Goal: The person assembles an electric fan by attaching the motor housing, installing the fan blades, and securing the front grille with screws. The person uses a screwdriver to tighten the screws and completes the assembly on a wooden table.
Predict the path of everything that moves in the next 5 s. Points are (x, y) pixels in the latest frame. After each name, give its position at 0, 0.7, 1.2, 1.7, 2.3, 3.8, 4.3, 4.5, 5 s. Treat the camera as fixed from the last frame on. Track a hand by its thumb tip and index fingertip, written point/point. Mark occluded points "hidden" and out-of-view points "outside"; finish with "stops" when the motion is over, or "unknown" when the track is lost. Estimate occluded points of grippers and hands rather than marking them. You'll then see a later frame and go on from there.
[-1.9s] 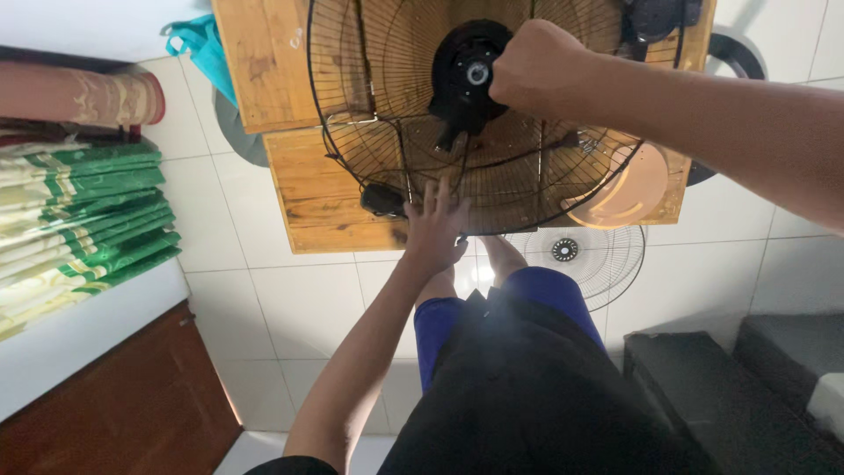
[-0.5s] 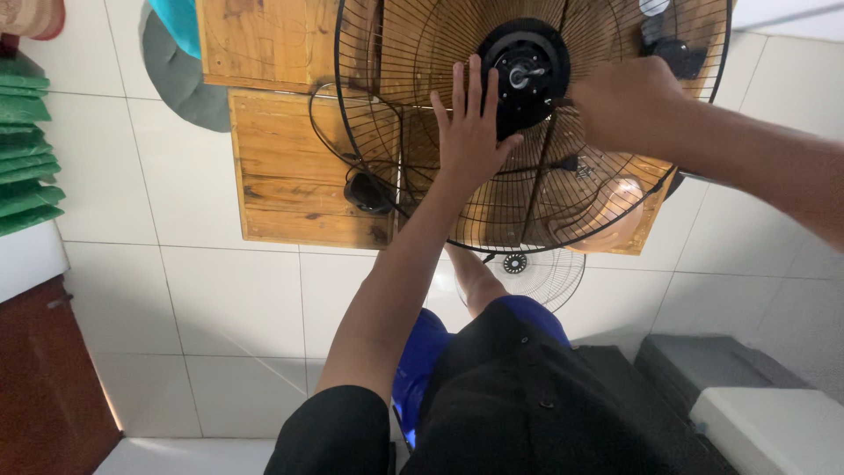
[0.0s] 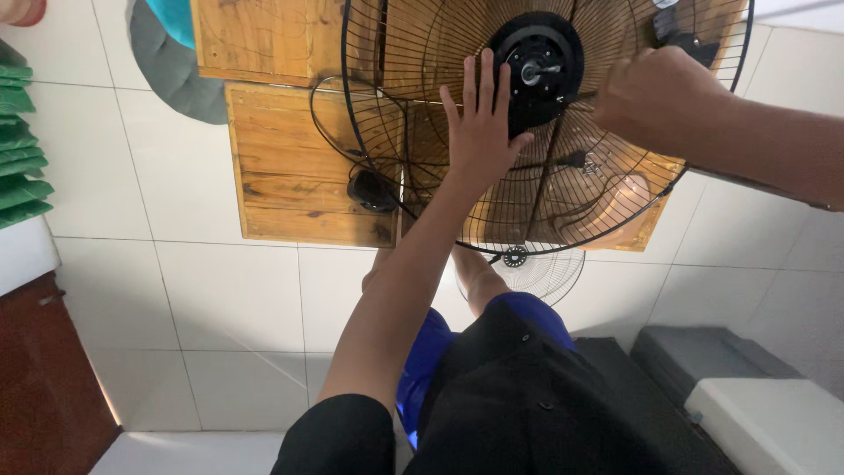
black-handled screwdriver: (596, 99) (601, 101) (605, 102) (609, 100) (606, 102) (620, 96) (606, 101) (615, 99) (619, 92)
right hand: (636, 105)/(647, 88) (644, 117)/(651, 107) (626, 125)/(644, 114) (627, 105)/(650, 109) (624, 121)/(631, 108) (614, 104)/(654, 127) (625, 134)/(640, 123) (622, 114)/(648, 116) (637, 107)/(657, 112)

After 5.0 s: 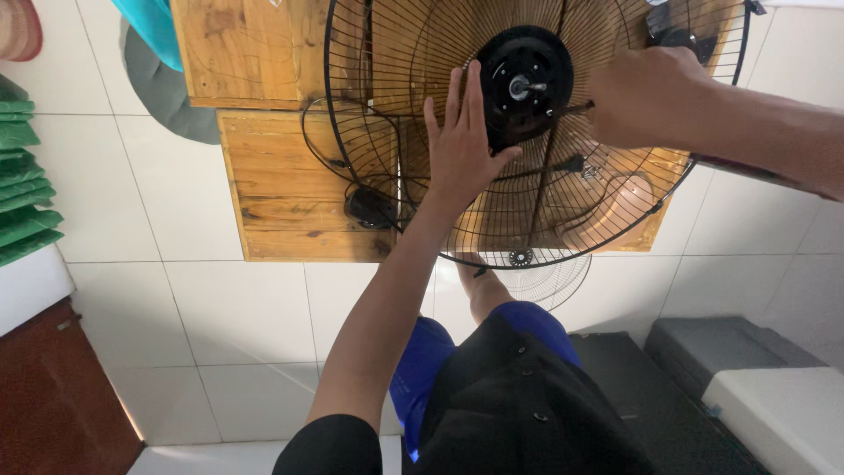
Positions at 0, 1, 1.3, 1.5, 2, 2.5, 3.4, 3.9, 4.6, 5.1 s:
black-handled screwdriver: (593, 106) (587, 123) (584, 116) (583, 119) (611, 129) (584, 128) (599, 123) (592, 117) (590, 112) (590, 123)
right hand: (612, 120)/(633, 124) (614, 142)/(642, 124) (598, 127)/(638, 141) (587, 133)/(628, 120) (590, 127)/(617, 138) (600, 140)/(626, 133) (601, 126)/(633, 140) (589, 129)/(610, 139) (593, 120)/(627, 126) (620, 131)/(626, 121)

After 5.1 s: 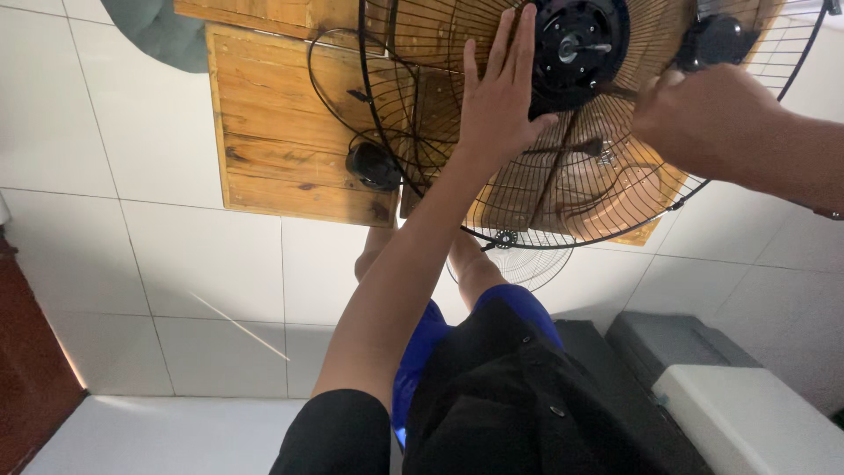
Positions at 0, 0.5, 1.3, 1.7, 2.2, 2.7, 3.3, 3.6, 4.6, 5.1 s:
black-handled screwdriver: (641, 98) (648, 102) (638, 94) (648, 85) (632, 95) (643, 93) (635, 87) (638, 94) (626, 97) (682, 138)
right hand: (672, 111)/(682, 100) (685, 128)/(689, 80) (688, 97)/(696, 75) (644, 80)/(657, 108) (655, 131)/(678, 138) (674, 108)/(669, 57) (653, 111)/(676, 105) (657, 118)/(680, 118) (658, 124)/(678, 127) (701, 178)/(732, 176)

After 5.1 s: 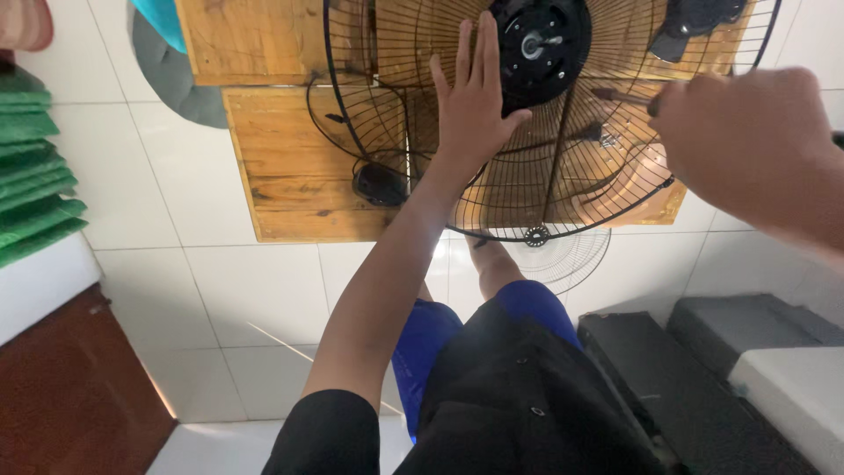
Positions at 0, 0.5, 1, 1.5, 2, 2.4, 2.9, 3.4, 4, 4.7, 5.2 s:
black-handled screwdriver: (651, 104) (758, 234) (729, 186) (659, 142) (628, 131) (748, 160) (659, 127) (659, 110) (651, 104) (646, 100) (662, 107)
black wire fan grille with motor: (535, 45) (532, 38) (533, 26) (543, 12) (543, 12) (552, 7) outside outside outside outside outside
left hand: (533, 110)/(493, 26) (530, 123)/(489, 50) (548, 123)/(523, 56) (565, 121)/(552, 55) (570, 117)/(558, 51) (562, 112)/(546, 52) (553, 113)/(552, 66) (551, 133)/(557, 91) (540, 135)/(546, 97) (534, 137)/(544, 100) (542, 138)/(553, 100)
right hand: (678, 140)/(710, 134) (726, 226)/(714, 241) (705, 192)/(691, 195) (645, 153)/(645, 144) (617, 136)/(616, 142) (707, 160)/(702, 158) (633, 137)/(634, 135) (646, 115)/(649, 115) (650, 110)/(640, 117) (634, 106)/(638, 111) (668, 111)/(661, 108)

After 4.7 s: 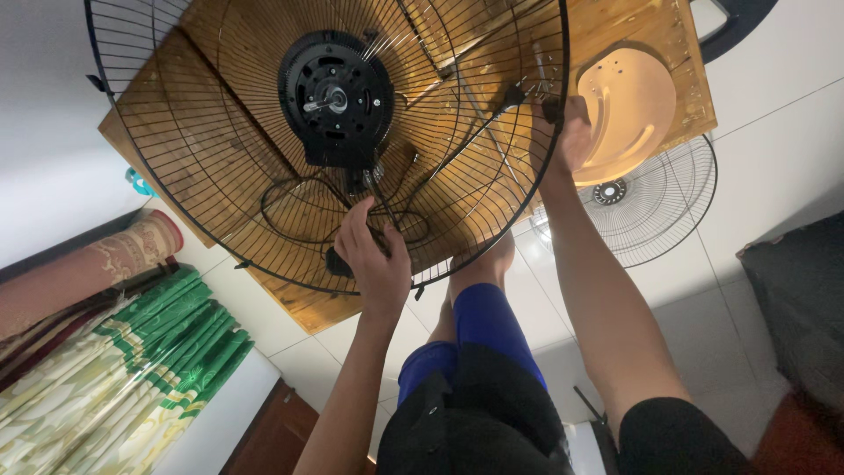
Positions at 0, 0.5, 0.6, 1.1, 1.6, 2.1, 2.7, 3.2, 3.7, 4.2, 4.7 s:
black-handled screwdriver: (546, 90) (565, 90) (617, 78) (716, 146) (338, 191) (313, 170) (308, 166) (309, 177) (301, 143) (323, 195) (327, 180)
black wire fan grille with motor: (336, 96) (339, 96) (338, 95) (321, 134) (323, 148) (316, 147) (318, 144) (314, 143) (296, 140) (297, 137) (301, 144)
small silver screw: hidden hidden hidden hidden (347, 217) hidden hidden hidden (329, 187) (329, 202) (335, 203)
left hand: (390, 228)/(370, 200) (392, 230)/(372, 200) (389, 230)/(368, 203) (352, 225)/(304, 199) (357, 219)/(291, 192) (356, 223)/(285, 193) (359, 221)/(289, 189) (359, 214)/(287, 189) (347, 211)/(272, 186) (347, 203)/(276, 183) (339, 207)/(292, 186)
right hand: (536, 104)/(546, 104) (572, 92)/(567, 90) (588, 92)/(588, 93) (626, 165)/(633, 160) (352, 221)/(352, 208) (323, 186)/(332, 177) (316, 182)/(324, 173) (334, 190)/(328, 171) (320, 178)/(323, 175) (337, 204)/(331, 193) (337, 196)/(339, 189)

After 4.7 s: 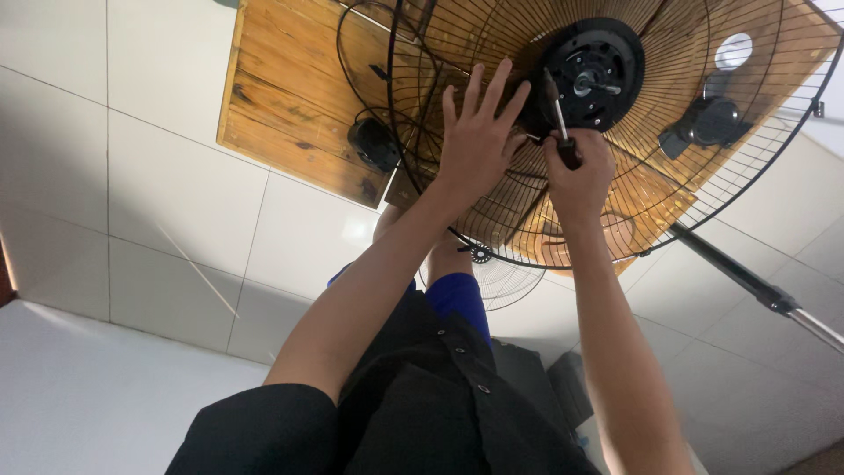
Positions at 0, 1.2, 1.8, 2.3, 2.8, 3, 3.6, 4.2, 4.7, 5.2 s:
black-handled screwdriver: (559, 120) (582, 112) (588, 92) (566, 93) (576, 90) (576, 90) (563, 93) (549, 97) (556, 91) (562, 149)
black wire fan grille with motor: (588, 78) (588, 86) (581, 77) (579, 79) (579, 87) (577, 87) (576, 87) (569, 89) stops
small silver screw: (535, 139) (545, 132) (556, 112) (543, 113) (542, 116) (541, 114) (545, 113) (532, 117) stops
left hand: (521, 140)/(527, 88) (540, 129)/(536, 129) (531, 130)/(525, 99) (529, 134)/(522, 102) (526, 136)/(522, 102) (526, 136)/(521, 102) (524, 135)/(520, 101) (525, 131)/(524, 103) (530, 116)/(529, 107) (527, 115)/(525, 108)
right hand: (549, 139)/(557, 137) (551, 142)/(546, 141) (560, 114)/(561, 118) (545, 118)/(548, 118) (547, 111)/(546, 113) (548, 116)/(546, 120) (539, 114)/(544, 115) (533, 119)/(537, 119) (532, 119)/(537, 121) (573, 171)/(567, 154)

